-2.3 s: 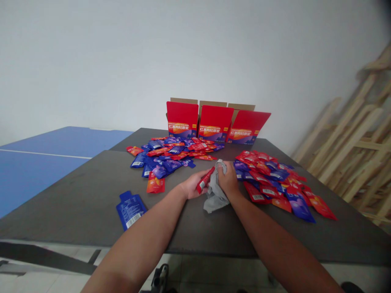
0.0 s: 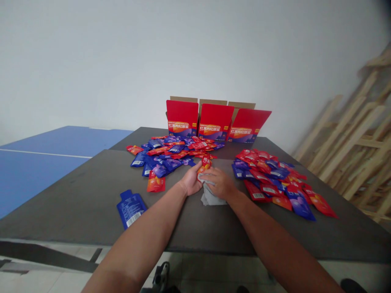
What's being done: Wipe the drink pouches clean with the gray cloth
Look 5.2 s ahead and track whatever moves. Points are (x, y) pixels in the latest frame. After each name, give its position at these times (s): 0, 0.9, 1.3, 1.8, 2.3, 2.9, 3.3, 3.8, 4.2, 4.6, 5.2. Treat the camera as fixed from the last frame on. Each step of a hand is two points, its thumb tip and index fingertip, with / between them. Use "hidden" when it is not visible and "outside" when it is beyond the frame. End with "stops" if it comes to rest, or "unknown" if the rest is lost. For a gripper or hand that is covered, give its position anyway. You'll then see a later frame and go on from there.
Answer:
red drink pouch: (205, 165) (199, 171) (204, 177) (206, 177) (198, 169) (209, 164) hidden hidden hidden hidden hidden
red drink pouch: (207, 156) (207, 156) (207, 156) (207, 156) (207, 156) (207, 156) (207, 156) (207, 156) (207, 156) (204, 156) (209, 176)
left hand: (203, 163)/(212, 167) (200, 161)/(207, 169) (210, 167)/(215, 174) (210, 167)/(212, 177) (198, 158)/(203, 164) (210, 167)/(200, 158) (215, 173)/(209, 161) (216, 177)/(216, 170) (216, 180)/(217, 175) (219, 180)/(219, 174) (204, 164)/(215, 170)
right hand: (207, 182)/(199, 179) (208, 177)/(204, 171) (209, 175)/(204, 169) (220, 165)/(219, 163) (210, 172)/(211, 165) (213, 170)/(211, 171) unknown

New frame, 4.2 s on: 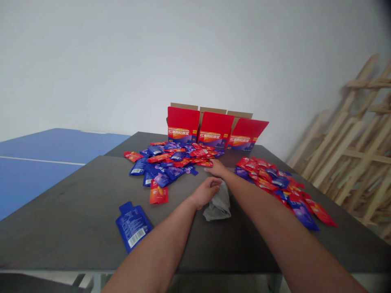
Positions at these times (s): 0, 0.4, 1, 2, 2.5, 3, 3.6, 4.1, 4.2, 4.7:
gray cloth: (218, 203) (218, 203) (218, 203) (225, 208) (228, 202) (229, 200) (225, 201) (227, 200) (226, 211) (226, 206)
red drink pouch: (206, 164) (205, 164) (214, 185) (202, 177) (211, 185) (207, 181) (210, 187) (205, 182) (202, 180) (207, 188)
left hand: (221, 189)/(221, 184) (224, 190)/(223, 183) (209, 173)/(220, 179) (203, 170)/(210, 168) (216, 188)/(220, 176) (208, 176)/(213, 175) (212, 174)/(222, 179) (204, 170)/(213, 177) (201, 169)/(210, 176) (214, 176)/(221, 183)
right hand: (205, 170)/(209, 160) (212, 167)/(210, 167) (222, 182)/(214, 177) (211, 195)/(205, 191) (218, 181)/(214, 177) (219, 183)/(214, 178) (217, 181)/(213, 174) (218, 183)/(213, 176) (211, 192)/(205, 187) (215, 184)/(210, 177)

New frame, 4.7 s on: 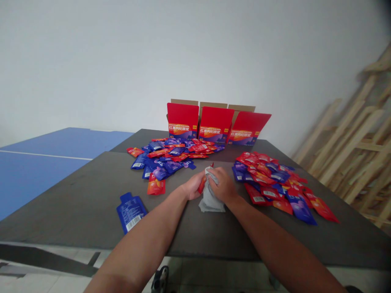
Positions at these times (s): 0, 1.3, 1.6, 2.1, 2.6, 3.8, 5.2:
gray cloth: (211, 196) (217, 197) (219, 193) (213, 203) (216, 194) (214, 192) (201, 196)
red drink pouch: (203, 181) (205, 174) (207, 181) (200, 174) (205, 183) (205, 182) (245, 161)
left hand: (210, 170)/(216, 177) (206, 167)/(212, 166) (211, 172)/(218, 174) (197, 162)/(210, 169) (208, 168)/(218, 176) (211, 179)/(215, 168) (207, 166)/(212, 166)
right hand: (210, 177)/(206, 171) (213, 181)/(207, 177) (219, 172)/(216, 167) (205, 191)/(198, 189) (215, 175)/(211, 169) (219, 171)/(217, 166) (244, 166)/(247, 165)

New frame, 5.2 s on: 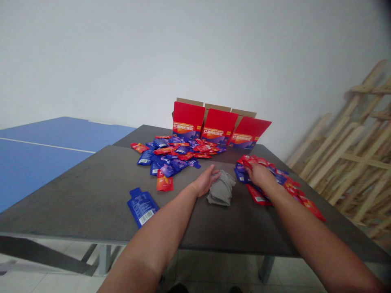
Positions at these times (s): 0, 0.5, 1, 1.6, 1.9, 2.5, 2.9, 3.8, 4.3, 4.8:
gray cloth: (222, 189) (222, 189) (222, 189) (222, 189) (222, 189) (226, 192) (233, 197) (236, 183) (228, 193) (230, 187)
red drink pouch: (186, 156) (186, 156) (186, 156) (200, 156) (217, 174) (204, 168) (207, 171) (214, 178) (210, 174) (212, 183)
left hand: (213, 165)/(216, 166) (218, 170)/(221, 169) (215, 170)/(218, 169) (215, 170)/(218, 170) (213, 165)/(222, 169) (202, 160)/(210, 161) (206, 163)/(214, 161) (211, 181)/(220, 169) (206, 163)/(219, 170) (215, 170)/(223, 178)
right hand: (246, 168)/(248, 167) (243, 177)/(242, 175) (187, 164)/(188, 157) (199, 159)/(196, 156) (223, 182)/(214, 177) (220, 181)/(219, 173) (214, 188)/(205, 186) (230, 173)/(225, 165) (215, 184)/(207, 180) (226, 176)/(220, 167)

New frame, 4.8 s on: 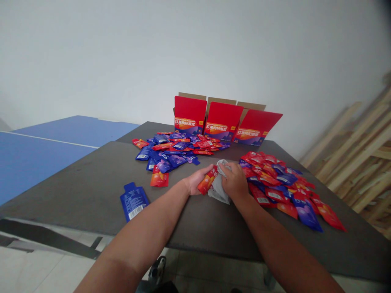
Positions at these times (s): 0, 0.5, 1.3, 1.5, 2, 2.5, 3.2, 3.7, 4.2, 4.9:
gray cloth: (219, 186) (210, 196) (217, 188) (219, 186) (221, 182) (219, 190) (221, 182) (212, 192) (220, 184) (211, 193)
red drink pouch: (208, 180) (204, 171) (207, 180) (208, 180) (202, 166) (210, 172) (207, 174) (208, 174) (209, 179) (207, 173)
left hand: (214, 166)/(221, 175) (204, 159)/(213, 169) (215, 167)/(217, 177) (216, 169)/(218, 176) (206, 161)/(207, 161) (212, 166)/(215, 164) (209, 163)/(216, 167) (207, 161)/(220, 173) (213, 166)/(217, 174) (212, 163)/(216, 172)
right hand: (225, 173)/(219, 164) (212, 185)/(201, 180) (221, 174)/(215, 164) (225, 172)/(220, 162) (228, 172)/(223, 162) (218, 180)/(209, 175) (227, 173)/(221, 164) (215, 181)/(206, 175) (226, 172)/(221, 162) (213, 183)/(203, 176)

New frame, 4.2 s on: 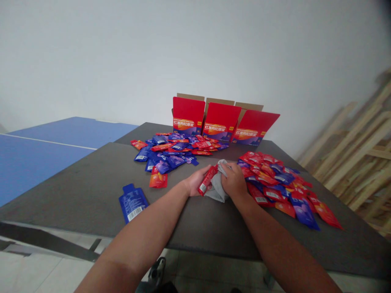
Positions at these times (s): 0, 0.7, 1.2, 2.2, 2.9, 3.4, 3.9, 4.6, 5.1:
gray cloth: (218, 185) (210, 194) (217, 188) (214, 189) stops
red drink pouch: (208, 180) (206, 174) (207, 178) (245, 165) (237, 171) hidden hidden hidden hidden
blue drink pouch: (175, 160) (175, 160) (175, 160) (175, 160) (175, 160) (176, 159) (177, 158) (202, 167) (197, 164)
left hand: (212, 166)/(216, 175) (211, 164)/(214, 173) (210, 164)/(214, 175) (204, 159)/(210, 162) (212, 165)/(216, 165) unknown
right hand: (225, 173)/(220, 163) (212, 183)/(202, 177) (224, 175)/(219, 166) (246, 164)/(246, 159) (236, 166)/(236, 164) (178, 169)/(166, 160) (188, 161)/(178, 155) (206, 181)/(203, 168) (215, 177)/(211, 169)

